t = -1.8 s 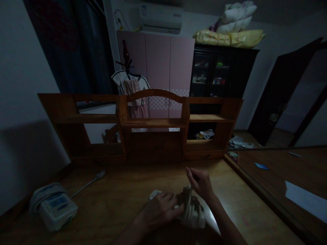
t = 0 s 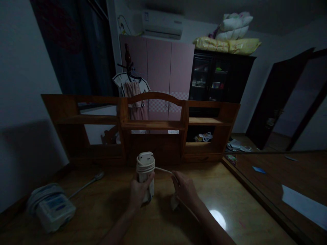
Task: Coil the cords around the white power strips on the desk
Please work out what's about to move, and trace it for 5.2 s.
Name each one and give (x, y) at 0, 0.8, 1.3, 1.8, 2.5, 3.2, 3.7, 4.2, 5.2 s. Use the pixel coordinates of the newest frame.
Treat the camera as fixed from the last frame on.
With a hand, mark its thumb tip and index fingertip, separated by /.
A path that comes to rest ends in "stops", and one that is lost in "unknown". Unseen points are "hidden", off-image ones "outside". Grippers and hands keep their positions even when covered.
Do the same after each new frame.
cream power strip with cream cord: (146, 177) (155, 186) (153, 184) (152, 184) (155, 173) (163, 182) (157, 181) (164, 193) (171, 203)
left hand: (153, 173)/(148, 170) (162, 181)/(159, 180) (160, 179)/(156, 176) (156, 176)/(158, 181) (155, 180)/(150, 164) (154, 188)/(165, 172) (152, 189)/(157, 172) (160, 191)/(167, 186) (173, 220)/(168, 197)
right hand: (174, 178)/(171, 175) (172, 189)/(166, 179) (173, 186)/(168, 175) (171, 191)/(164, 181) (170, 187)/(168, 182) (164, 197)/(169, 201) (165, 187)/(159, 190) (171, 182)/(175, 187) (171, 187)/(173, 193)

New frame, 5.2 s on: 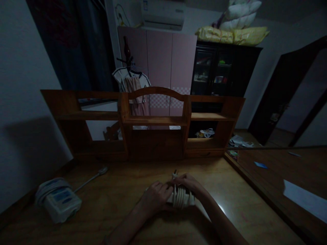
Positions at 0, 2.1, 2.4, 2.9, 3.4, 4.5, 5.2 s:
cream power strip with cream cord: (174, 197) (171, 185) (169, 192) (170, 215) (175, 220) outside (199, 244)
right hand: (173, 181)/(176, 187) (176, 197)/(175, 172) (178, 203)/(172, 181) (182, 238)/(191, 197) outside/(182, 220) (203, 211)/(196, 200) (212, 222)/(211, 205)

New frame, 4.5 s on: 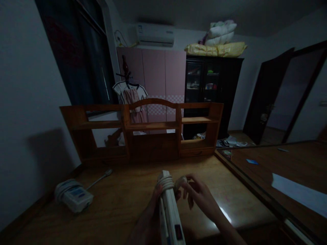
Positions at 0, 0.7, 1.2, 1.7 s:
cream power strip with cream cord: (170, 211) (184, 207) (209, 173) (211, 168)
left hand: (162, 185)/(173, 186) (185, 191)/(188, 188) (212, 160)/(206, 157) (209, 156)/(200, 158)
right hand: (186, 183)/(183, 180) (193, 192)/(194, 183) (213, 158)/(212, 159) (210, 153)/(210, 157)

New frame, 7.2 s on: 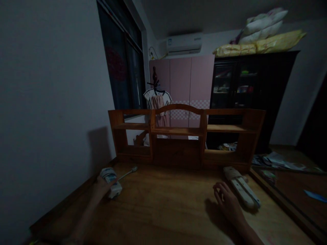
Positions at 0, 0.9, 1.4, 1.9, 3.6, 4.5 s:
white power strip with grey cord: (111, 182) (185, 175) (199, 198) (197, 197) (171, 171) (168, 174)
left hand: (116, 176)/(105, 173) (178, 183)/(184, 174) (189, 203)/(195, 195) (186, 199)/(194, 191) (169, 172)/(170, 171) (171, 175)/(174, 175)
right hand: (217, 192)/(214, 189) (203, 173)/(201, 173) unknown

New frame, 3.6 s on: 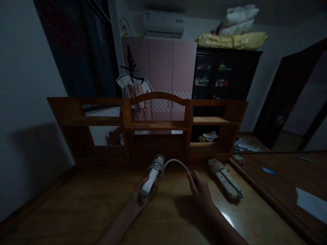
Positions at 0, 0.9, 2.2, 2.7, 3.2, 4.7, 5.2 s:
white power strip with grey cord: (152, 177) (148, 181) (158, 199) (154, 190) (153, 185) (160, 204) (165, 227)
left hand: (150, 178)/(151, 176) (153, 183)/(156, 180) (160, 192)/(167, 203) (156, 183)/(162, 189) (154, 181)/(159, 187) unknown
right hand: (190, 177)/(190, 179) (187, 178)/(188, 173) (192, 175)/(191, 168) (193, 176)/(200, 162) (202, 171)/(215, 160) (184, 181)/(181, 187) (187, 176)/(185, 178)

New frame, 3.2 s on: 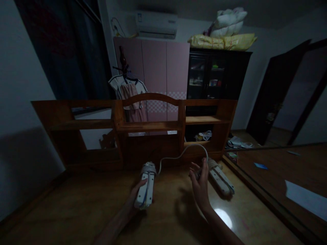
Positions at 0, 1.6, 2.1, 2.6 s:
white power strip with grey cord: (146, 186) (154, 205) (159, 227) (146, 189)
right hand: (195, 170)/(207, 159) (177, 181)/(174, 187) (180, 175)/(179, 177) (185, 172)/(182, 171)

